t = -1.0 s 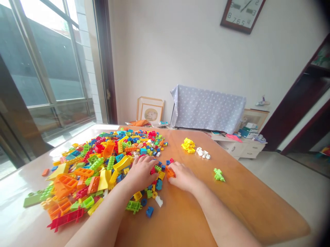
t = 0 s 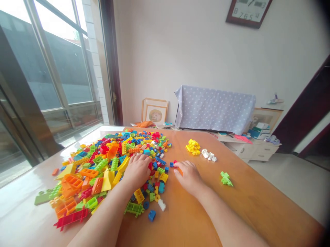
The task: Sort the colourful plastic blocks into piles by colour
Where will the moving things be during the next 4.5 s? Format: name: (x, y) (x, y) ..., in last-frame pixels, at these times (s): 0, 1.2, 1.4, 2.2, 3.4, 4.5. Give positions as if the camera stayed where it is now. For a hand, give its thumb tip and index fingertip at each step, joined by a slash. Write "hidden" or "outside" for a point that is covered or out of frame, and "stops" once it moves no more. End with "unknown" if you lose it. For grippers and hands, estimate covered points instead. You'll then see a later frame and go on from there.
cluster of orange blocks: (179, 171) (190, 177) stops
thin yellow block: hidden (164, 170) (164, 168) (173, 164) (188, 150) hidden
left hand: (148, 168)/(151, 165) (159, 175)/(160, 175) (161, 169)/(162, 168) (166, 166)/(167, 166) (146, 152)/(146, 150) (131, 157)/(129, 154)
right hand: (177, 170)/(174, 168) (167, 172)/(165, 165) (167, 169)/(165, 164) (170, 165)/(170, 162) (190, 151)/(190, 150) (149, 169)/(146, 166)

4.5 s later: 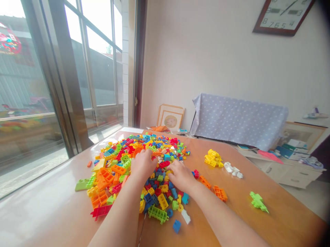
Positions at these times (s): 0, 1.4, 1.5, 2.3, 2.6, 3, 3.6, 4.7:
rectangular yellow brick: hidden (162, 162) (166, 164) (176, 165) (179, 165) (201, 150) (211, 160) (214, 160)
small yellow block: hidden (184, 176) (184, 174) (177, 174) (183, 178) (198, 159) hidden hidden
left hand: (155, 159)/(153, 156) (163, 154)/(164, 153) (166, 156)/(167, 155) (173, 156)/(179, 160) (177, 157)/(181, 160) (172, 154)/(172, 152) (174, 154)/(173, 151) (182, 156)/(183, 158)
right hand: (171, 174)/(168, 171) (181, 166)/(181, 168) (183, 165)/(183, 166) (177, 168)/(176, 165) (178, 169)/(178, 165) (198, 153)/(200, 150) (216, 168)/(219, 161) (212, 167)/(217, 168)

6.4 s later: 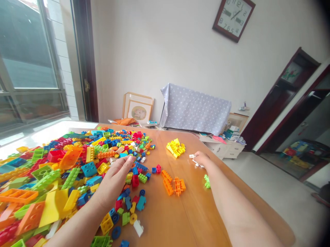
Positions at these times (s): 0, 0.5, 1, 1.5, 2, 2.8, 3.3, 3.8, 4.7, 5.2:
cluster of white blocks: (196, 161) (200, 163) (204, 165) stops
cluster of lime green blocks: (207, 182) (207, 182) (207, 186) (206, 190) stops
left hand: (135, 158)/(137, 159) (135, 159)/(137, 160) (130, 156)/(134, 156) (123, 156)/(127, 154) (111, 153)/(117, 154) (103, 153)/(106, 155) (115, 171)/(118, 167) (115, 169)/(119, 165) (127, 173)/(130, 172) (81, 174)/(75, 161)

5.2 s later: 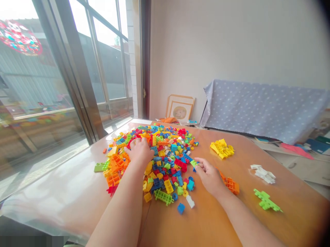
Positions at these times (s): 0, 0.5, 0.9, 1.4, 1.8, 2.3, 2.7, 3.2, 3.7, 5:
cluster of orange blocks: (230, 184) (230, 184) (230, 184) (230, 184) (230, 184) (230, 184) (230, 184) (230, 184) (230, 184) (227, 176)
small lime green block: (194, 163) (194, 163) (195, 161) (196, 162) (199, 161) (201, 159) (203, 161) (289, 180) hidden hidden
lime green studded brick: hidden hidden (162, 149) (189, 164) (193, 164) (195, 162) (199, 162) (275, 175) (266, 195) hidden
left hand: (152, 151)/(148, 142) (152, 150)/(154, 145) (165, 144)/(162, 138) (192, 160)/(190, 155) (195, 169)/(194, 160) (195, 158)/(190, 157) (198, 157)/(197, 158) (191, 150)/(188, 150) (181, 146)/(178, 146) (185, 159)/(184, 157)
right hand: (196, 166)/(194, 160) (196, 166)/(195, 160) (198, 163)/(196, 158) (195, 163)/(191, 159) (196, 165)/(194, 162) (199, 163)/(196, 158) (197, 167)/(197, 158) (276, 182)/(280, 177) (278, 196)/(283, 191) (225, 180)/(228, 179)

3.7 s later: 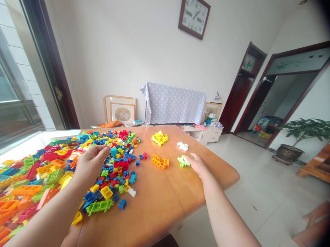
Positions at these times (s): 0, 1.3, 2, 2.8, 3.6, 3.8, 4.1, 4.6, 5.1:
cluster of orange blocks: (160, 162) (156, 160) (151, 165) (145, 183) stops
left hand: (112, 148)/(111, 150) (120, 159)/(121, 158) (136, 192)/(140, 180) (119, 172)/(124, 169) (107, 165)/(111, 162) (113, 167)/(118, 162) (116, 171)/(120, 168) stops
right hand: (187, 157)/(191, 153) (159, 162)/(162, 160) (155, 154)/(155, 160) (143, 174)/(142, 169) (143, 166)/(139, 162) (149, 157)/(145, 152) (146, 158)/(141, 152) (149, 155)/(146, 151) (149, 160)/(143, 155)

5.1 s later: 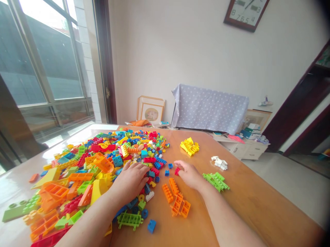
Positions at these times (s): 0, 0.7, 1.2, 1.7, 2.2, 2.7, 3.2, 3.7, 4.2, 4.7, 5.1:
small red block: (177, 171) (175, 170) (181, 164) (178, 165) (175, 167) (171, 169) stops
red studded brick: hidden hidden hidden hidden (154, 173) (155, 171) (154, 168) (148, 161) (150, 162) (168, 152) (183, 160)
left hand: (148, 177)/(151, 173) (151, 178)/(155, 175) (153, 181)/(157, 176) (152, 181)/(155, 177) (150, 181)/(148, 180) (149, 179)/(144, 179) (148, 180)/(145, 178) (148, 180)/(145, 178) (149, 180)/(145, 178) (149, 179)/(146, 177) (150, 179)/(150, 174)
right hand: (180, 171)/(174, 164) (175, 171)/(174, 171) (178, 164)/(179, 165) (169, 166)/(166, 164) (163, 168)/(162, 166) (160, 171)/(158, 171) (156, 171)/(156, 168) (152, 164)/(149, 160) (153, 165)/(150, 161) (166, 154)/(165, 152) (184, 162)/(182, 159)

